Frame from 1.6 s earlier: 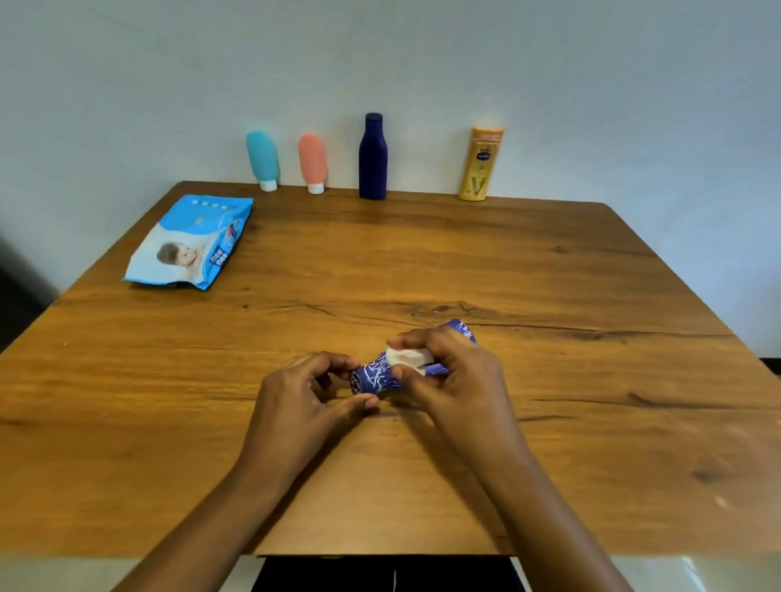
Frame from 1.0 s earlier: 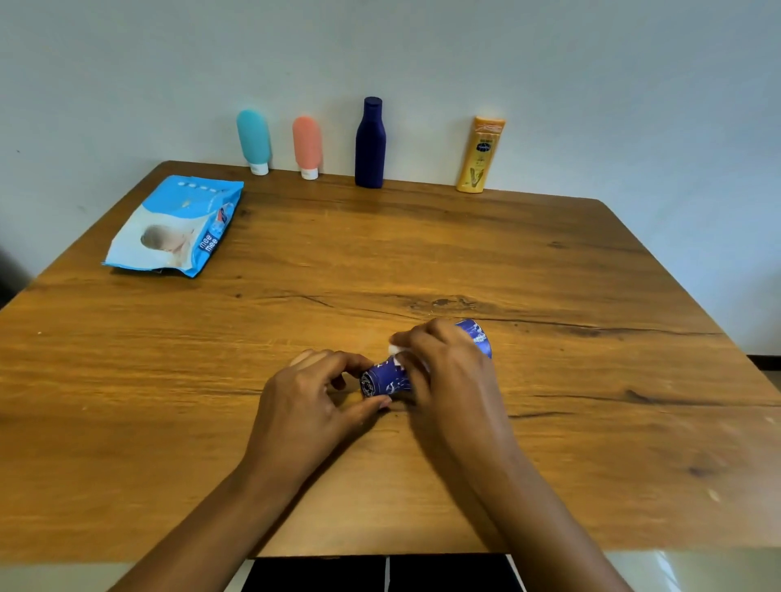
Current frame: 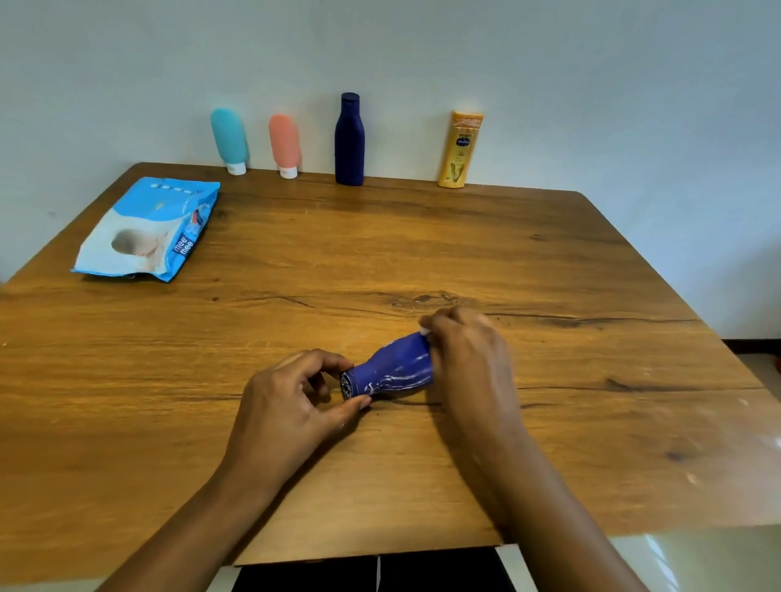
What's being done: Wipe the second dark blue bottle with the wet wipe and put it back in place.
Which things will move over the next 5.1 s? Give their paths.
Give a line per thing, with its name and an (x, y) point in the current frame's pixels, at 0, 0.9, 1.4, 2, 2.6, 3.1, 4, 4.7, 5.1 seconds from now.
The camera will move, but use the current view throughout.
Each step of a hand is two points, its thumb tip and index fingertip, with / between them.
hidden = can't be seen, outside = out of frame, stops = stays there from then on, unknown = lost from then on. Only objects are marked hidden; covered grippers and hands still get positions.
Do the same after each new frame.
white wet wipe: (425, 331) (380, 373) (375, 376) (466, 348) (445, 338) (460, 330) (399, 350) (438, 336) (407, 360)
left hand: (369, 405)/(354, 361) (369, 409)/(358, 373) (374, 408)/(361, 372) (374, 407)/(361, 373) (376, 411)/(361, 374) (377, 415)/(363, 378) (378, 416)/(363, 378) (381, 417)/(363, 378) (379, 407)/(363, 369)
right hand: (427, 341)/(416, 316) (381, 409)/(372, 382) (384, 397)/(380, 375) (463, 362)/(457, 349) (447, 354)/(432, 341) (464, 335)/(452, 325) (415, 359)/(394, 338) (439, 334)/(427, 320) (404, 389)/(394, 360)

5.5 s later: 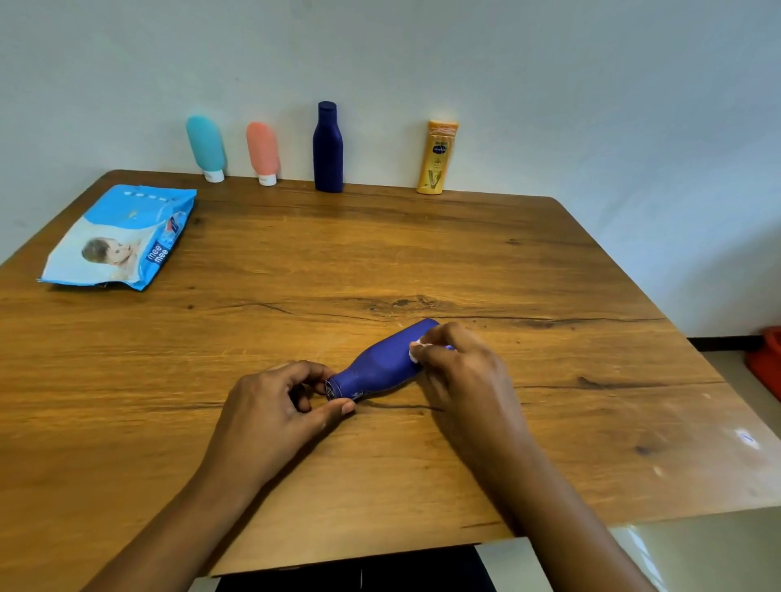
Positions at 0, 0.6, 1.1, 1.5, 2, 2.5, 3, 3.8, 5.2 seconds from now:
white wet wipe: (416, 350) (384, 352) (418, 342) (433, 348) (388, 362) (386, 369) (426, 343) (446, 328) (412, 368)
left hand: (354, 408)/(341, 374) (356, 407)/(338, 373) (346, 379)/(334, 377) (371, 418)/(353, 373) (368, 412)/(353, 361) (380, 417)/(359, 370) (364, 415)/(354, 367) stops
right hand: (416, 373)/(408, 354) (403, 362)/(388, 344) (422, 361)/(416, 344) (443, 353)/(437, 333) (386, 397)/(386, 361) (377, 409)/(380, 374) (425, 358)/(419, 336) (448, 327)/(437, 310) (419, 371)/(412, 353)

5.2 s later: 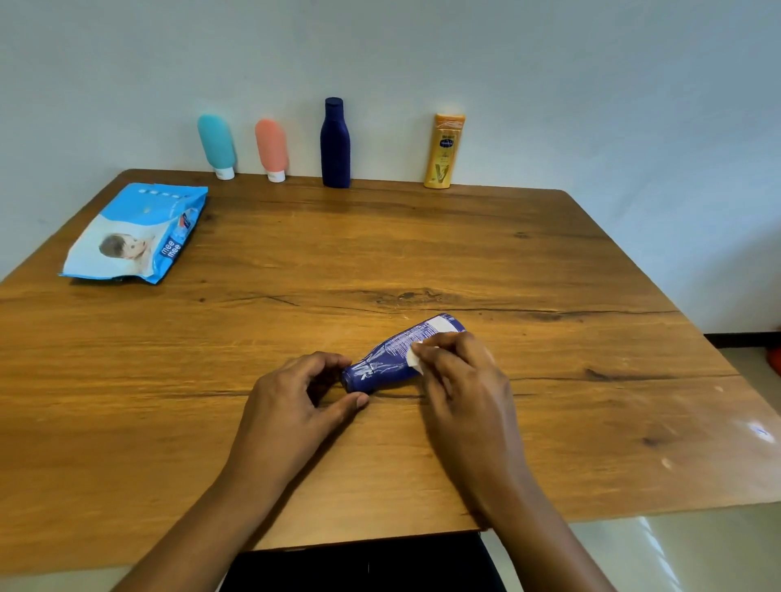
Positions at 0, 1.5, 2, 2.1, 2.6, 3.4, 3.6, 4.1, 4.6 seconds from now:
white wet wipe: (415, 358) (395, 363) (407, 349) (398, 350) (377, 349) (374, 352) (421, 325) (436, 318) (382, 344)
right hand: (422, 360)/(415, 343) (407, 381)/(397, 363) (409, 362)/(397, 350) (407, 359)/(394, 342) (384, 374)/(372, 353) (382, 371)/(374, 347) (422, 346)/(413, 333) (439, 318)/(431, 310) (393, 357)/(381, 332)

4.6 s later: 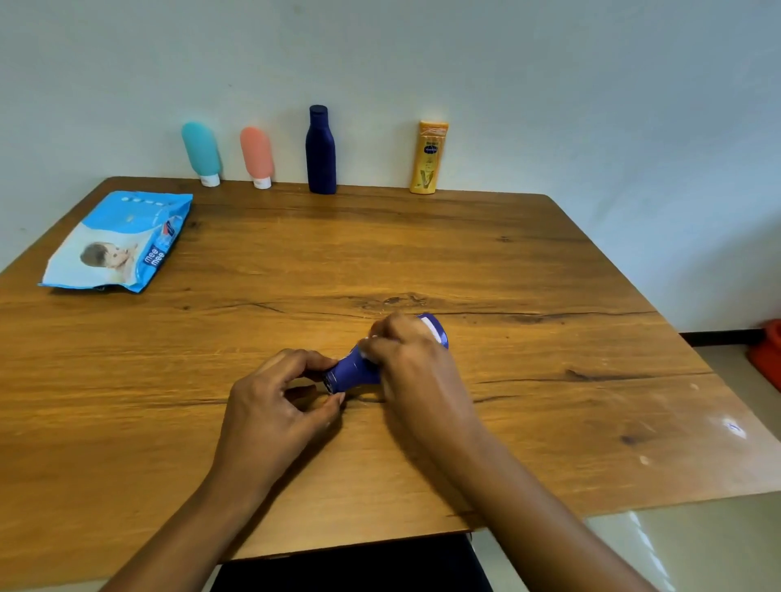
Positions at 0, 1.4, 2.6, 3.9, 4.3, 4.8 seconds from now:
dark blue lotion bottle: (387, 354) (378, 360) (377, 362) (365, 338) (367, 334) (373, 342)
white wet wipe: (366, 349) (342, 378) (373, 353) (436, 311) (398, 253) (367, 298)
left hand: (340, 402)/(336, 364) (341, 413)/(327, 368) (337, 411)/(326, 363) (326, 363)/(317, 326) (375, 304)/(373, 260) (379, 322)/(376, 294)
right hand: (377, 362)/(364, 337) (352, 396)/(349, 368) (366, 387)/(365, 354) (440, 306)/(430, 293) (399, 257)/(380, 229) (366, 305)/(329, 274)

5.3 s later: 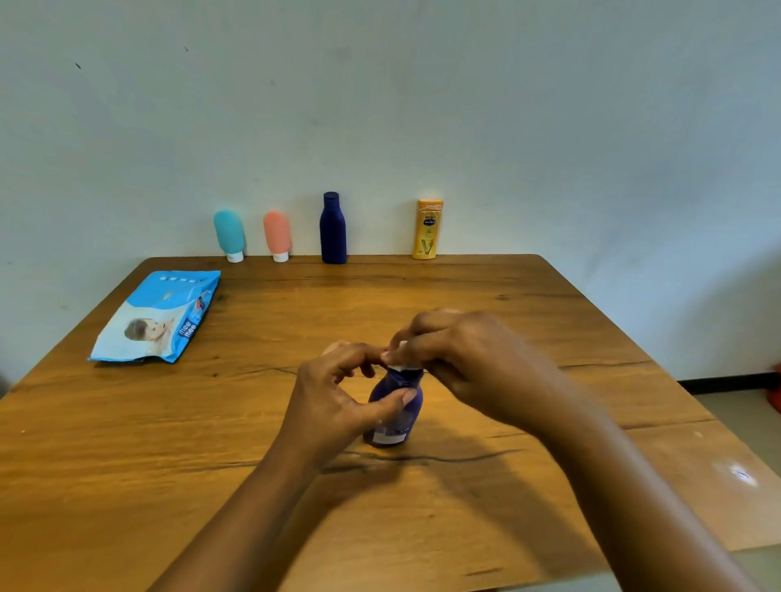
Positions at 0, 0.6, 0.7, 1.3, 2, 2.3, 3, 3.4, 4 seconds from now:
dark blue lotion bottle: (394, 403) (388, 400) (385, 395) (389, 387) (391, 385) (386, 388) (369, 402) (350, 402) (329, 426)
white wet wipe: (402, 359) (397, 358) (422, 358) (404, 338) (434, 321) (389, 334) (367, 358) (356, 392) (422, 400)
left hand: (411, 391)/(402, 357) (401, 382)/(395, 350) (393, 376)/(388, 344) (402, 373)/(392, 343) (398, 371)/(393, 338) (389, 379)/(391, 343) (354, 382)/(355, 343) (320, 390)/(319, 360) (279, 427)/(289, 390)
right hand: (405, 358)/(372, 341) (412, 363)/(383, 354) (428, 359)/(402, 352) (414, 351)/(399, 326) (435, 327)/(429, 308) (401, 341)/(377, 320) (370, 355)/(357, 336) (360, 390)/(344, 375) (418, 394)/(410, 382)

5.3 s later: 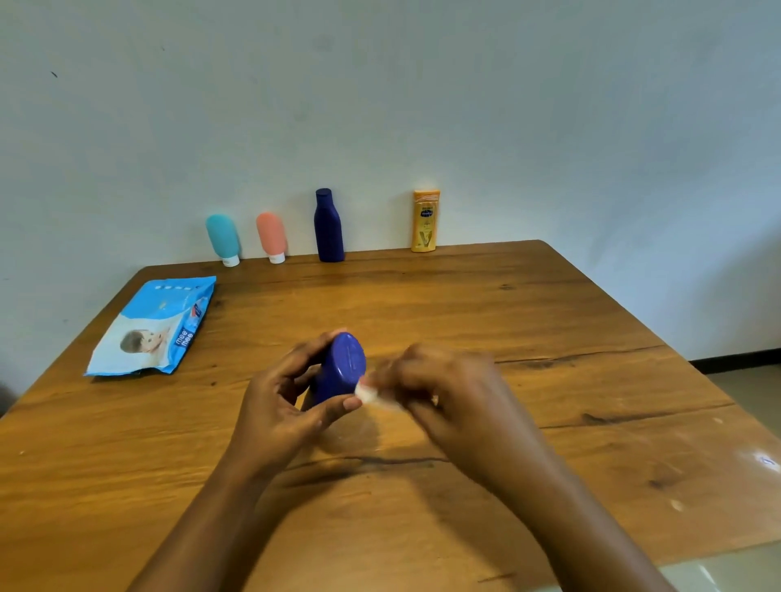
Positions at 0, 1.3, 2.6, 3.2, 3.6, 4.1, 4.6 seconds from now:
dark blue lotion bottle: (334, 375) (340, 373) (335, 358) (338, 384) (339, 385) (347, 339) (381, 217)
white wet wipe: (371, 393) (352, 341) (352, 371) (394, 347) (387, 363) (400, 353) (434, 282)
left hand: (369, 410)/(349, 324) (374, 405)/(350, 320) (364, 384)/(336, 310) (320, 421)/(377, 383) (350, 352)/(308, 363) (352, 312)/(333, 299) (388, 208)/(376, 196)
right hand: (390, 387)/(360, 379) (355, 325)/(338, 311) (368, 374)/(350, 349) (396, 343)/(389, 327) (391, 359)/(383, 343) (402, 352)/(393, 336) (440, 280)/(435, 275)

